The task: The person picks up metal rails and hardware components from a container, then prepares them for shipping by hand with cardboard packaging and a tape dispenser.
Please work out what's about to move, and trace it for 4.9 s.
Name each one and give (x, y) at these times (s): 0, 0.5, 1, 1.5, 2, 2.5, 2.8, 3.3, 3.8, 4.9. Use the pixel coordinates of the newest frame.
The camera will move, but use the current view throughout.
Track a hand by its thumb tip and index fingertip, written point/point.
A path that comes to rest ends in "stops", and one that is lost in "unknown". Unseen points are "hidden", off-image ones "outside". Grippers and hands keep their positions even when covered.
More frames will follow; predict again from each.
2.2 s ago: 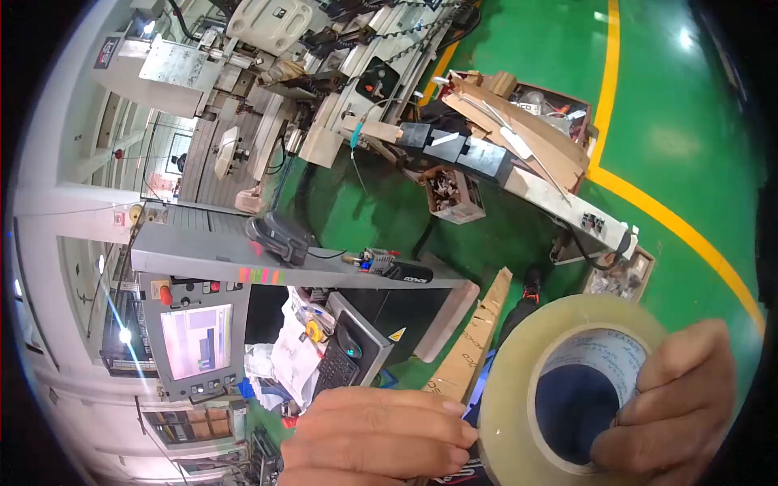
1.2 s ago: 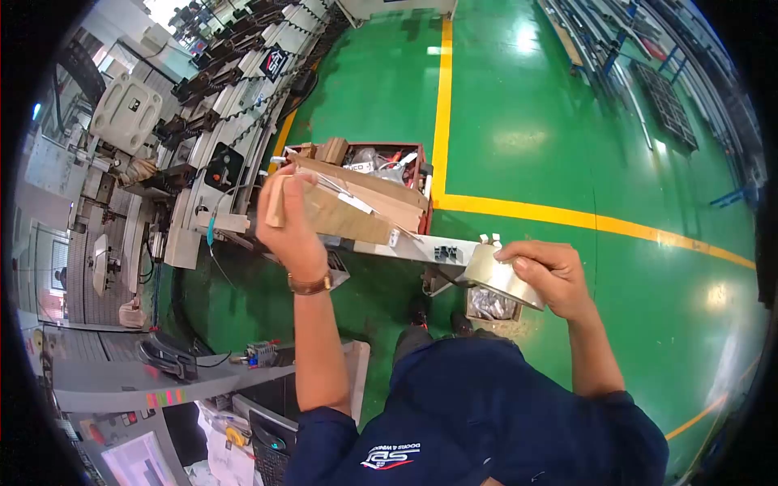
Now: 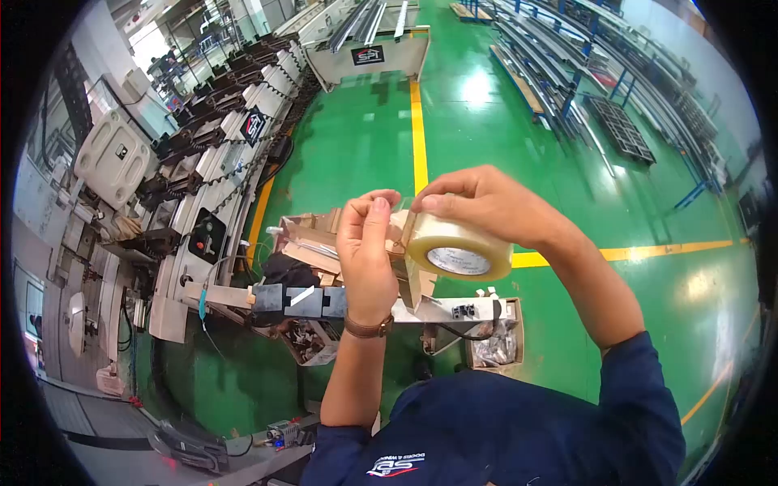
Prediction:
clear packing tape roll: (458, 249) (437, 242) (439, 257) (431, 270) (447, 285) (441, 317) (455, 316) (474, 331) (468, 340) (509, 311)
long brown cardboard package: (410, 261) (386, 255) (392, 257) (384, 239) (422, 259) (401, 316) (404, 319) (389, 282) (376, 333) (505, 355)
left hand: (377, 204)/(389, 208) (344, 208)/(357, 207) (368, 218)/(373, 205) (384, 230)/(373, 204) (416, 271)/(404, 247) (361, 284)/(340, 262) (338, 278)/(317, 263) (352, 261)/(324, 257) (221, 387)/(238, 343) (513, 384)/(485, 354)
right hand: (426, 206)/(422, 210) (405, 209)/(416, 207) (405, 223)/(421, 215) (421, 263)/(408, 242) (451, 305)/(449, 293) (444, 331)/(445, 307) (466, 328)/(468, 313) (477, 332)/(468, 332) (478, 311)/(467, 318) (520, 305)/(499, 281)

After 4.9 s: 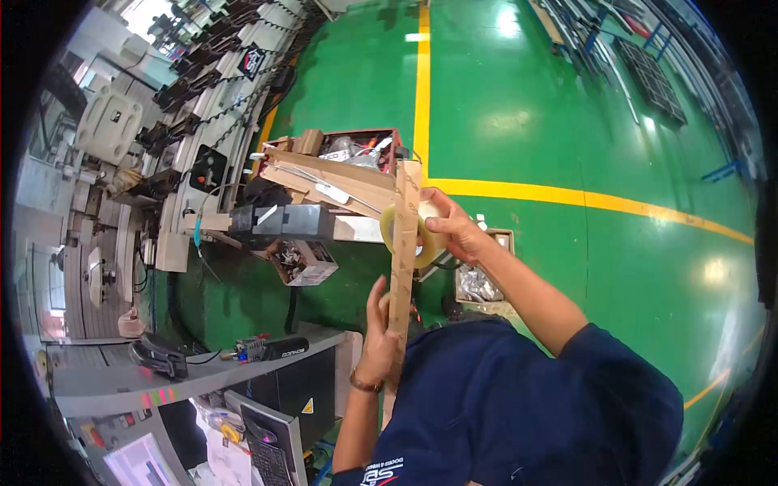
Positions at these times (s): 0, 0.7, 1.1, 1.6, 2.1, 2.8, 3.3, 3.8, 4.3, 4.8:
clear packing tape roll: (416, 233) (440, 226) (432, 252) (450, 270) (476, 269) (433, 242) (465, 272) (436, 277) (429, 268) (433, 273)
long brown cardboard package: (401, 286) (386, 293) (401, 254) (418, 263) (436, 262) (456, 274) (436, 272) (398, 325) (394, 317) (388, 302)
left hand: (398, 323)/(383, 280) (383, 240)/(377, 231) (408, 249)/(393, 249) (421, 262)/(405, 266) (438, 258)/(427, 274) (463, 275)/(448, 290) (426, 269)/(428, 282) (416, 275)/(410, 271) (402, 279)/(396, 266) (388, 270)/(379, 269)
right hand: (423, 227)/(411, 197) (428, 219)/(423, 215) (418, 241)/(426, 242) (436, 255)/(442, 257) (459, 234)/(458, 244) (403, 231)/(404, 225) (455, 267)/(464, 256) (429, 279)/(440, 263) (413, 266)/(432, 241) (422, 275)/(419, 258)

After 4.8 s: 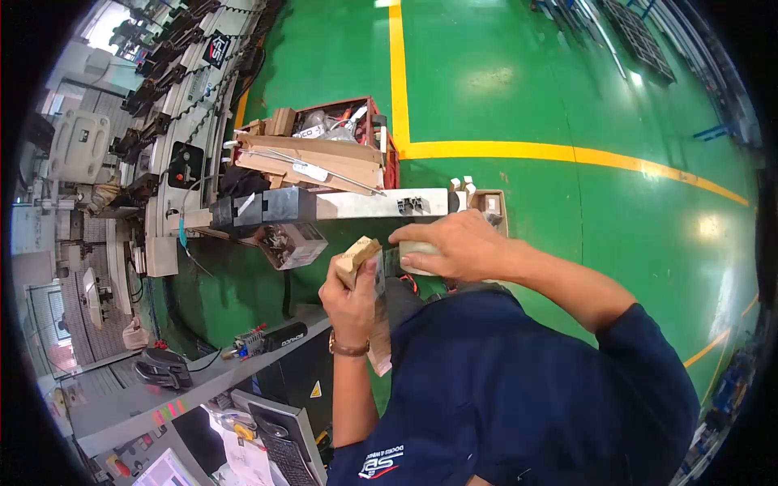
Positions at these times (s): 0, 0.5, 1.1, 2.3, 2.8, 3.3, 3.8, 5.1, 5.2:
clear packing tape roll: (419, 256) (445, 306) (401, 452) (393, 445) (325, 339) (365, 221) (423, 178) (271, 18) (284, 23)
long brown cardboard package: (374, 292) (315, 387) (265, 409) (291, 421) (264, 329) (295, 282) (250, 203) (265, 170) (271, 170)
left hand: (371, 258)/(361, 256) (338, 450)/(302, 372) outside outside/(219, 473) (170, 325)/(209, 292) (252, 244)/(258, 217) (218, 214)/(239, 155) (274, 114)/(290, 84) (293, 103)/(289, 79)
right hand: (408, 261)/(403, 240) (451, 392)/(411, 391) outside outside (342, 335)/(317, 328) (354, 188)/(345, 187) (424, 132)/(413, 135) (260, 107)/(264, 97) (271, 106)/(274, 99)

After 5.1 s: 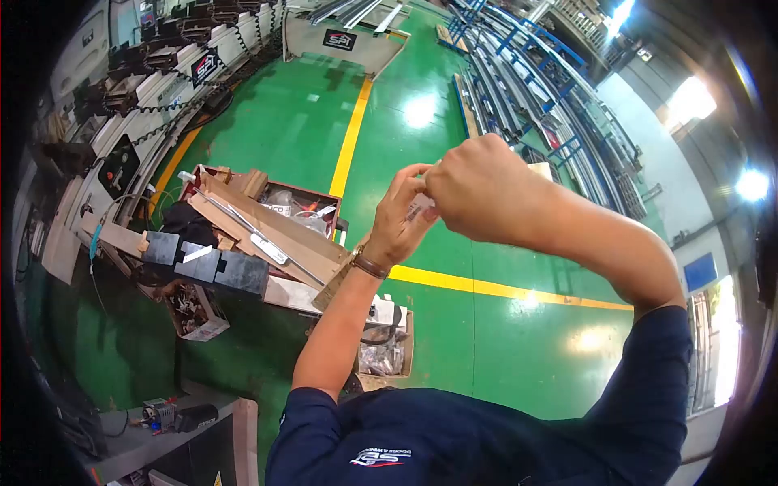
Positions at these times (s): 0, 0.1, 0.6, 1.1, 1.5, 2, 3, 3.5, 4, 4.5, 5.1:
clear packing tape roll: (535, 176) (529, 179) (447, 192) (466, 164) (473, 148) (409, 208) (354, 304) (361, 285) (367, 321) (436, 304) (384, 308)
long brown cardboard package: (371, 243) (366, 244) (354, 239) (402, 212) (416, 208) (382, 224) (316, 278) (313, 340) (307, 346) (303, 292) (317, 317)
left hand: (440, 209)/(433, 187) (441, 205)/(434, 182) (418, 182)/(410, 178) (417, 197)/(412, 195) (415, 208)/(407, 207) (414, 220)/(392, 185) (295, 265)/(252, 251) (303, 337)/(261, 275) (289, 300)/(250, 244) (282, 244)/(240, 223) (309, 316)/(274, 298)
right hand: (452, 202)/(463, 198) (452, 204)/(461, 202) (448, 221)/(432, 160) (467, 181)/(454, 152) (477, 167)/(466, 139) (406, 217)/(409, 192) (366, 297)/(339, 281) (372, 303)/(369, 287) (383, 316)/(394, 331) (449, 326)/(447, 311) (401, 319)/(392, 283)

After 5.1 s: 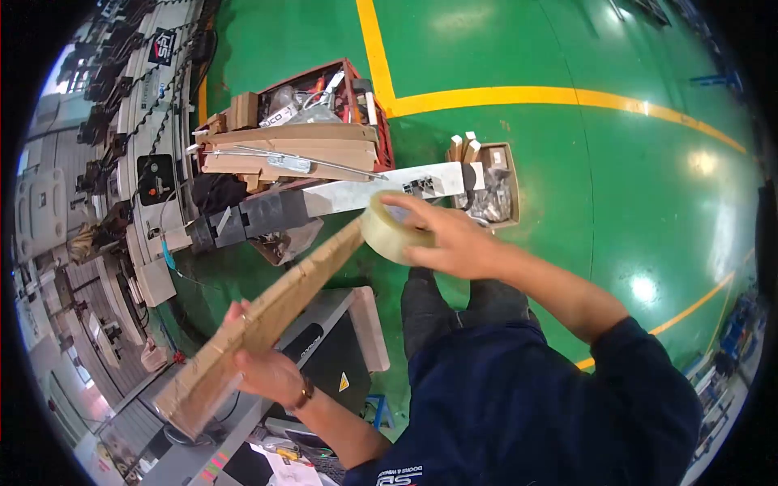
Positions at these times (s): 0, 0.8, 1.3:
clear packing tape roll: (399, 227) (341, 195) (341, 195)
long brown cardboard package: (274, 316) (315, 334) (505, 315)
left hand: (234, 356)/(226, 314) (215, 342)/(229, 308) (449, 279)/(447, 244)
right hand: (414, 253)/(389, 194) (367, 347)/(380, 320) (538, 341)/(535, 343)

